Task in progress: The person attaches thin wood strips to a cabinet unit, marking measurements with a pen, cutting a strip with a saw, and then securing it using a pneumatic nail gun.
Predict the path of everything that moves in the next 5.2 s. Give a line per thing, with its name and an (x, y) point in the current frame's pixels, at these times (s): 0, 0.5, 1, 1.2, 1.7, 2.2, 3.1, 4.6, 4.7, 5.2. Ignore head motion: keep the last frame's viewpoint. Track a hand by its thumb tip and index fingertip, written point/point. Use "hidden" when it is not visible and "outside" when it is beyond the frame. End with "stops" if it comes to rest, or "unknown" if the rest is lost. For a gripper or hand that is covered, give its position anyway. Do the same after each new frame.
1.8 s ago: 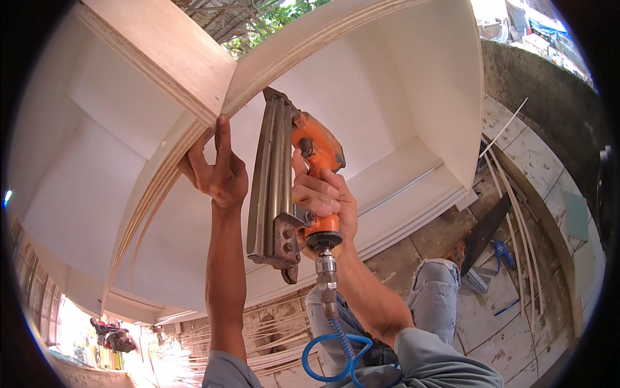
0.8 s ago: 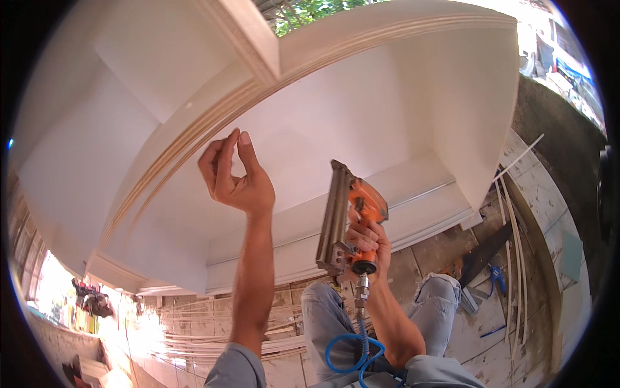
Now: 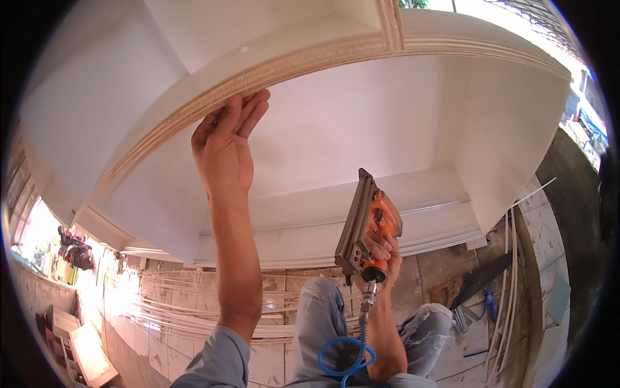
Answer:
orange pneumatic nail gun: (374, 225) (367, 211) (356, 220) (358, 217) (353, 214) (355, 213) (350, 212) (314, 222) (310, 223) (305, 224)
thin wood strip: (247, 94) (228, 98) (220, 109) (240, 113) (294, 131) (317, 135) (316, 135) (296, 134) stops
left hand: (235, 98)/(239, 87) (221, 102)/(218, 94) (205, 117)/(210, 112) (214, 125)/(220, 119) (273, 141)/(273, 128) (295, 142)/(298, 134) (292, 144)/(295, 137) (230, 166)/(234, 155) (233, 169)/(237, 159) (236, 171)/(241, 161)
right hand: (390, 235)/(379, 216) (387, 218)/(369, 201) (376, 227)/(358, 212) (378, 224)/(360, 209) (372, 219)/(359, 202) (373, 217)/(362, 199) (366, 216)/(359, 198) (328, 223)/(314, 212) (326, 223)/(313, 212) (320, 224)/(307, 213)

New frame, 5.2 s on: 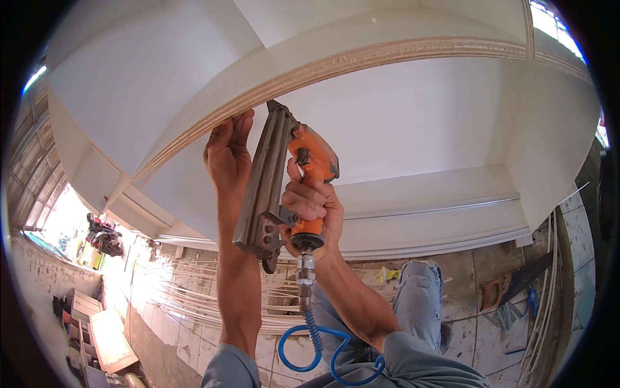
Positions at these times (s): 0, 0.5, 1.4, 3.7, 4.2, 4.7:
orange pneumatic nail gun: (294, 178) (292, 178) (288, 180) (415, 231) (420, 238) (409, 235)
right hand: (315, 181)/(295, 162) (315, 182)/(293, 162) (311, 184)/(289, 163) (411, 228)/(414, 242) (415, 234)/(416, 243) (413, 231)/(405, 234)

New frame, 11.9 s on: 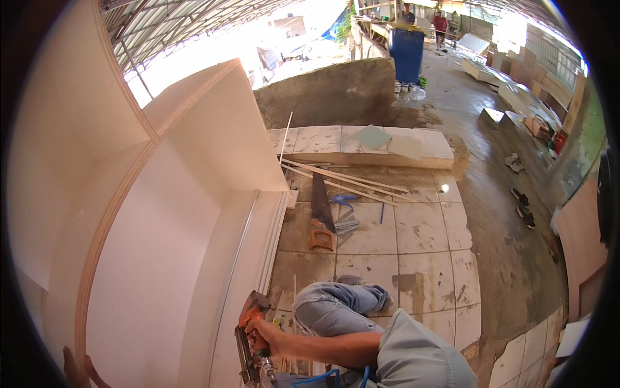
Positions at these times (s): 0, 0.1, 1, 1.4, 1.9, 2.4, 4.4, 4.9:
orange pneumatic nail gun: (252, 330) (254, 332) (304, 314) (340, 270) (382, 212) (319, 278) (303, 292) (304, 292)
right hand: (245, 328)/(250, 330) (247, 331)/(253, 333) (303, 313)/(308, 320) (339, 270)/(342, 276) (400, 229)/(400, 216) (328, 289)/(322, 271) (315, 300)/(308, 288) (313, 300)/(308, 289)

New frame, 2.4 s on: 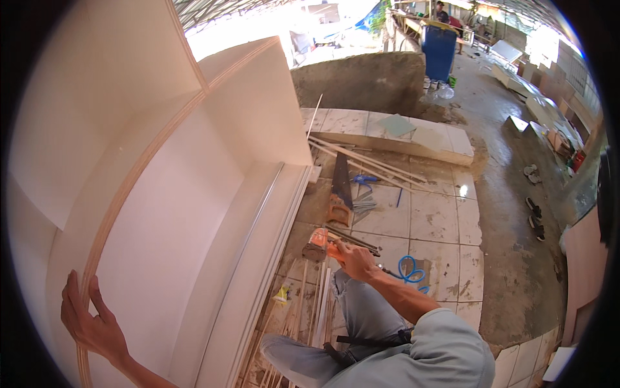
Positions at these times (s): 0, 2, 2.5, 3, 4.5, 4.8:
orange pneumatic nail gun: (332, 247) (315, 261) stops
right hand: (339, 259)/(336, 241) (325, 270)/(320, 257) stops

